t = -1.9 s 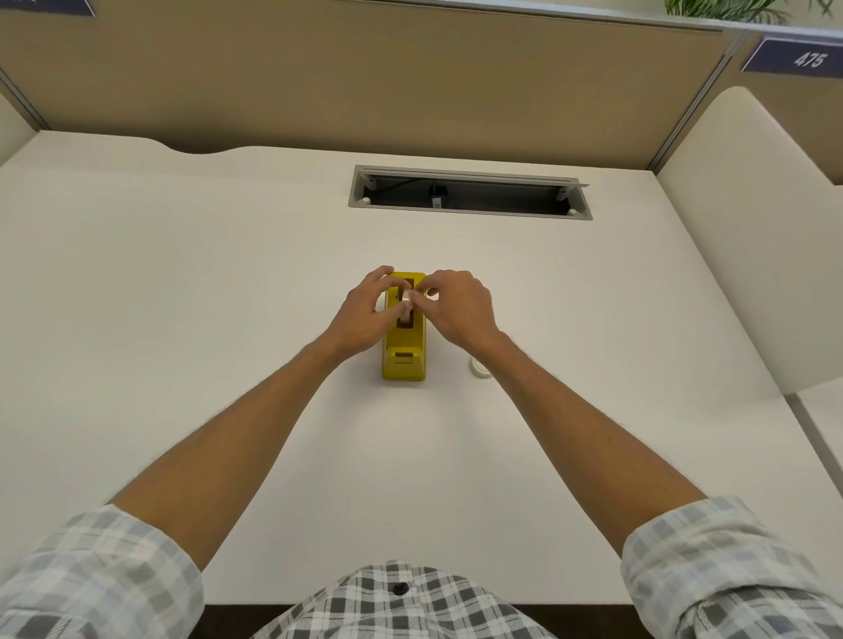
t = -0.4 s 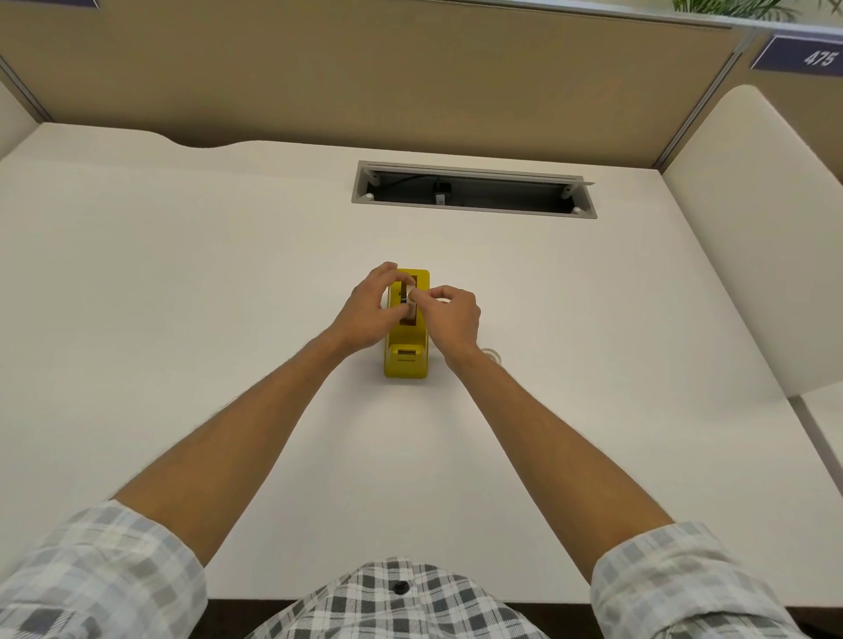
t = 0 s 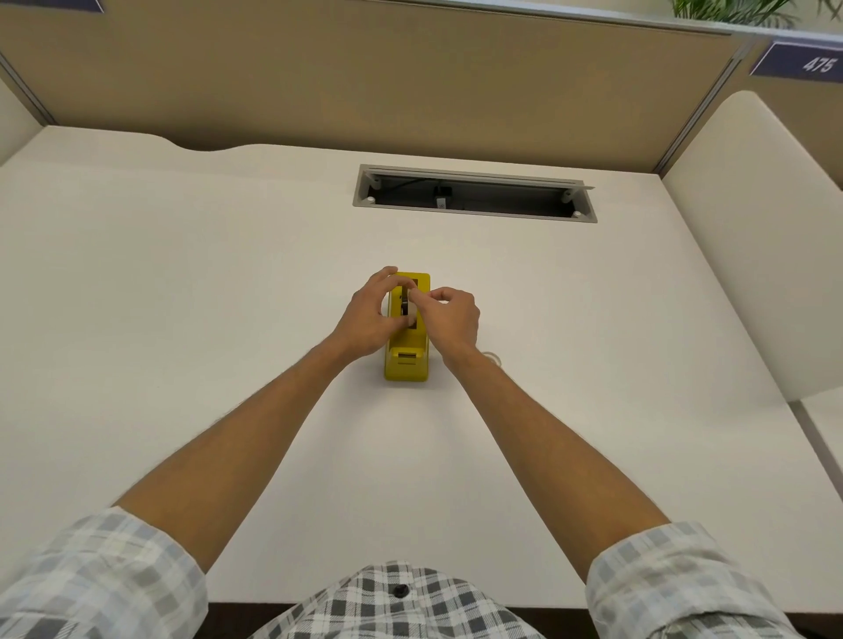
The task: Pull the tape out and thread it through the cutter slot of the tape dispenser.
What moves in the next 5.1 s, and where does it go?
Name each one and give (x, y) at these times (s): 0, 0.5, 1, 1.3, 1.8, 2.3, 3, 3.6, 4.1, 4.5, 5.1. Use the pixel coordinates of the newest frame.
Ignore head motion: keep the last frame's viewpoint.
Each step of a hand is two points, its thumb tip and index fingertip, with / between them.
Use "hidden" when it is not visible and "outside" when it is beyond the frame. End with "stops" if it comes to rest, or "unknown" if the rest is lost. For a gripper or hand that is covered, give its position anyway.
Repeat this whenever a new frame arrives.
right hand: (412, 287)/(419, 302) (410, 287)/(416, 305) (409, 285)/(416, 301) (415, 297)/(416, 304) (415, 300)/(417, 303) (416, 298)/(417, 302) (416, 298)/(418, 303) (414, 303)/(415, 305) (415, 303)/(417, 302) (421, 312)/(421, 305) (416, 291)/(418, 291)

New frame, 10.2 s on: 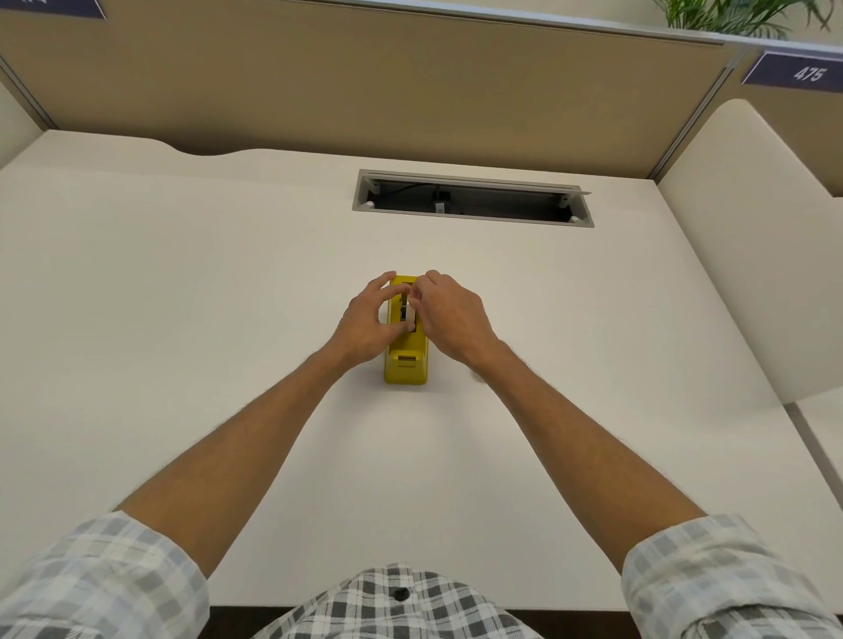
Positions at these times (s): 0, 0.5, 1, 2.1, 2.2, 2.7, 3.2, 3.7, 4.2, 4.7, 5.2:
right hand: (415, 294)/(417, 293) (415, 287)/(417, 286) (413, 287)/(416, 283) (421, 281)/(420, 281) (420, 280)/(419, 279) (415, 281)/(417, 261) (418, 273)/(419, 253) (415, 273)/(416, 255) (411, 283)/(411, 260) (407, 298)/(406, 267) (408, 323)/(413, 304)

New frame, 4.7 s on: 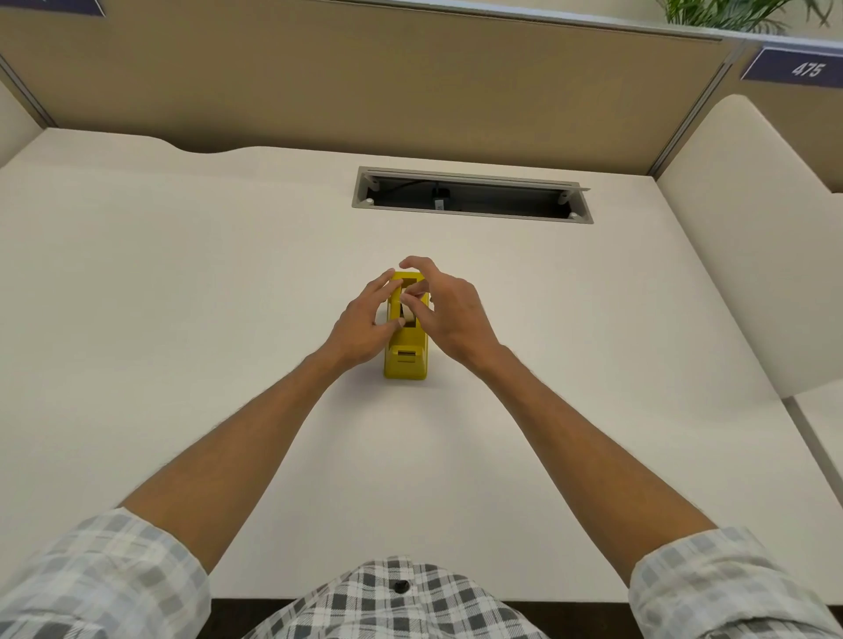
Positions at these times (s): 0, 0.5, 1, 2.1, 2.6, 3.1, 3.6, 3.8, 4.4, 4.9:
left hand: (404, 317)/(401, 275) (405, 315)/(401, 279) (404, 316)/(397, 278) (400, 355)/(400, 340) stops
right hand: (406, 293)/(405, 262) (407, 318)/(412, 299) (410, 337)/(418, 326) (409, 347)/(425, 339) (409, 361)/(425, 355) (411, 366)/(427, 363) (407, 364)/(423, 363) (409, 367)/(424, 365) stops

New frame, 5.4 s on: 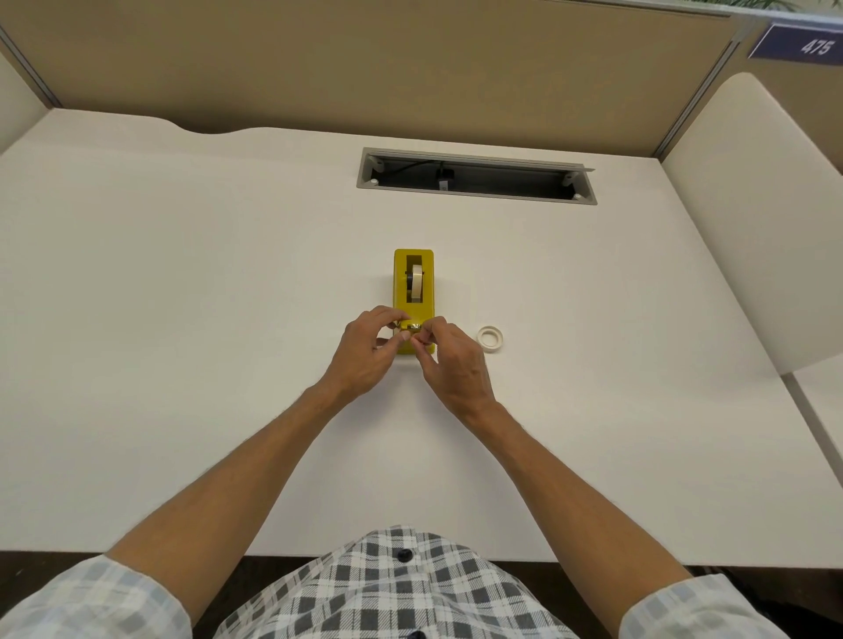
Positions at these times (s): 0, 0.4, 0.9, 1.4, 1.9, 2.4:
right hand: (412, 340)/(425, 336) (410, 341)/(419, 329) (413, 347)/(421, 326) (424, 343)/(440, 326) (420, 337)/(430, 322) (421, 345)/(428, 326)

